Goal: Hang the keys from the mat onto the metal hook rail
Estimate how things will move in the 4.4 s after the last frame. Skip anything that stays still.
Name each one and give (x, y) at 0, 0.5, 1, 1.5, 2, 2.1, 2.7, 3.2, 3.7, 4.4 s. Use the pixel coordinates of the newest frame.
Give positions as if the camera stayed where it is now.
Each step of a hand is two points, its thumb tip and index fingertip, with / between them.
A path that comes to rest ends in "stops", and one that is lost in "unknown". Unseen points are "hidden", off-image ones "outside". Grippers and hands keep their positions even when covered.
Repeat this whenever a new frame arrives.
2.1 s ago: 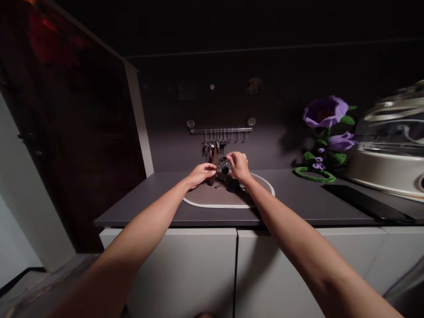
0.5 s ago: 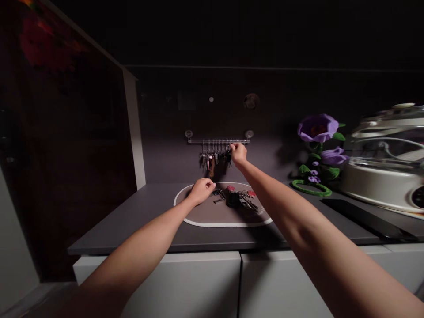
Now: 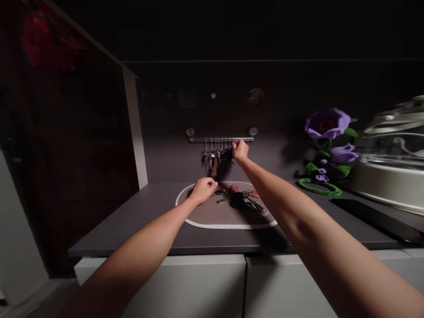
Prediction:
small key bunch with black-headed key: (222, 196) (222, 196) (222, 196) (222, 196) (222, 196) (221, 195) (219, 189) (219, 185) stops
left hand: (217, 184)/(217, 188) (216, 184)/(216, 188) (217, 187)/(218, 189) (218, 192)/(218, 189) (217, 193)/(216, 193) (217, 193)/(215, 193) (213, 183)/(212, 183) (211, 176)/(210, 177) (209, 174)/(208, 174) (209, 172)/(207, 173)
right hand: (234, 143)/(232, 145) (235, 148)/(235, 146) (236, 151)/(236, 147) (229, 170)/(227, 167) (227, 183)/(224, 181) (227, 183)/(224, 181) (224, 183)/(221, 182) (222, 180)/(220, 177) stops

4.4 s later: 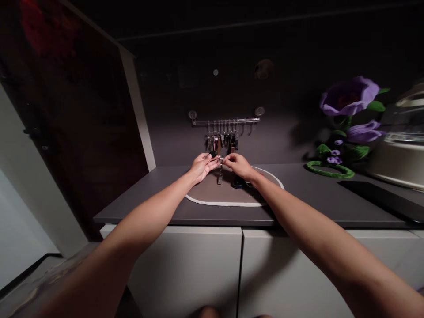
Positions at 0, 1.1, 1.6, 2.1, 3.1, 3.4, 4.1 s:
small key bunch with black-headed key: (219, 166) (231, 161) (241, 141) (239, 139) (239, 143) stops
key bunch with black and green fob: (238, 183) (238, 183) (238, 183) (238, 183) (238, 183) (238, 183) (248, 182)
left hand: (212, 155)/(210, 156) (228, 168)/(225, 169) (227, 170)/(225, 175) (226, 170)/(225, 175) (224, 172)/(224, 174) (223, 175)/(223, 172) (247, 174)/(239, 176)
right hand: (224, 161)/(224, 162) (231, 148)/(233, 153) (242, 128)/(244, 135) (242, 125)/(240, 130) (245, 134)/(243, 134) (246, 142)/(244, 144) (251, 168)/(247, 166)

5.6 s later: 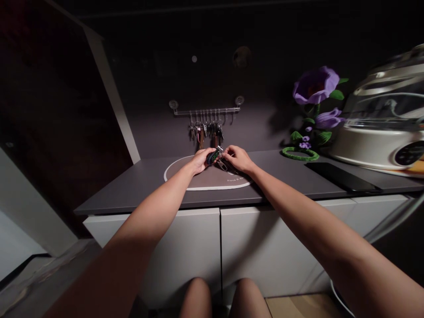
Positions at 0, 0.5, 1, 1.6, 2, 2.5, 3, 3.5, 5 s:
key bunch with black and green fob: (217, 158) (217, 156) (216, 156) (219, 156) (223, 155) (228, 152) (227, 139) (226, 130) (227, 134)
left hand: (215, 150)/(217, 152) (216, 147)/(217, 150) (214, 147)/(215, 149) (216, 149)/(217, 148) (221, 152)/(225, 148) (220, 149)/(221, 154) (216, 148)/(216, 156) stops
right hand: (223, 154)/(224, 155) (222, 156)/(222, 155) (226, 151)/(225, 154) (231, 144)/(230, 147) (232, 140)/(231, 144) (234, 135)/(233, 139) unknown

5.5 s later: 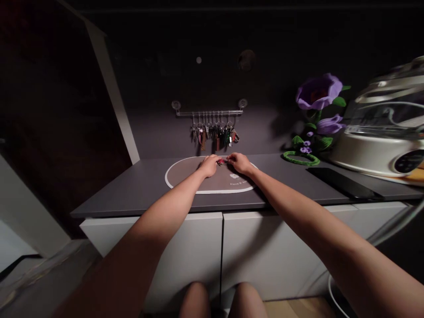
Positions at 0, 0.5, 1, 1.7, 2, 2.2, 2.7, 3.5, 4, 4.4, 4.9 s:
keys with red tag: (223, 162) (222, 162) (220, 162) (218, 159) (219, 158) (219, 159) (228, 148) (238, 126) (238, 130) stops
left hand: (216, 163)/(223, 160) (216, 164)/(220, 163) (216, 161)/(218, 162) (217, 152)/(218, 154) (217, 152)/(218, 153) (218, 153)/(218, 154) (219, 154)/(220, 158) (220, 155)/(219, 160) (219, 155)/(219, 160) (220, 157)/(221, 158) (226, 156)/(215, 129)
right hand: (229, 160)/(226, 160) (228, 161)/(226, 160) (225, 162)/(222, 159) (220, 157)/(218, 153) (220, 154)/(221, 155) (221, 153)/(222, 154) (229, 144)/(230, 146) (240, 120)/(240, 122) (239, 127)/(239, 127) unknown

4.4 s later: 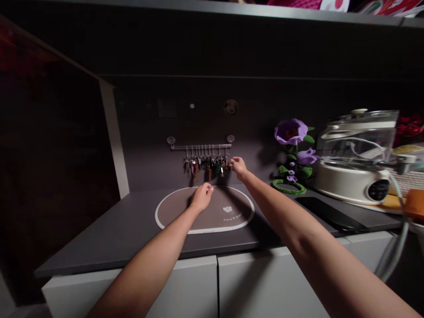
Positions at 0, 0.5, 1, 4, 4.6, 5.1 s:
key bunch with brown leather fob: (210, 169) (210, 169) (210, 169) (202, 197) (199, 203) (199, 203)
key bunch with black and green fob: (220, 167) (220, 167) (220, 167) (210, 189) (216, 198) (218, 200)
key bunch with pink loop: hidden hidden hidden (190, 189) (177, 205) (174, 204)
key bunch with brass-brown charm: (195, 168) (195, 168) (195, 168) (193, 193) (182, 208) (182, 208)
left hand: (212, 188)/(213, 189) (217, 190)/(205, 163) (200, 213)/(181, 180) (187, 180)/(191, 180) (182, 196)/(179, 190) (181, 183)/(174, 195)

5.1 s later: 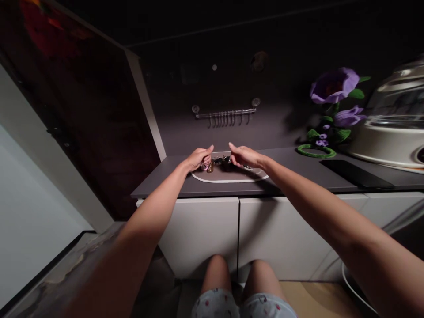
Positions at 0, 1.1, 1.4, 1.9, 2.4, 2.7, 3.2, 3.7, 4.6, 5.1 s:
key bunch with pink loop: (204, 167) (204, 167) (204, 167) (204, 167) (203, 164) (202, 163) (201, 159) (201, 153) (207, 151) (211, 132)
left hand: (210, 147)/(205, 156) (206, 143)/(205, 147) (203, 148)/(203, 149) (201, 157)/(202, 158) (200, 156)/(200, 158) (200, 152)/(200, 154) (197, 147)/(197, 149) (196, 144)/(195, 145) (201, 145)/(201, 146) (201, 149)/(203, 153)
right hand: (228, 145)/(234, 161) (215, 141)/(214, 147) (209, 145)/(207, 146) (208, 155)/(205, 155) (207, 156)/(205, 156) (207, 156)/(205, 156) (206, 153)/(203, 153) (204, 147)/(201, 146) (207, 142)/(206, 144) (214, 123)/(212, 125)

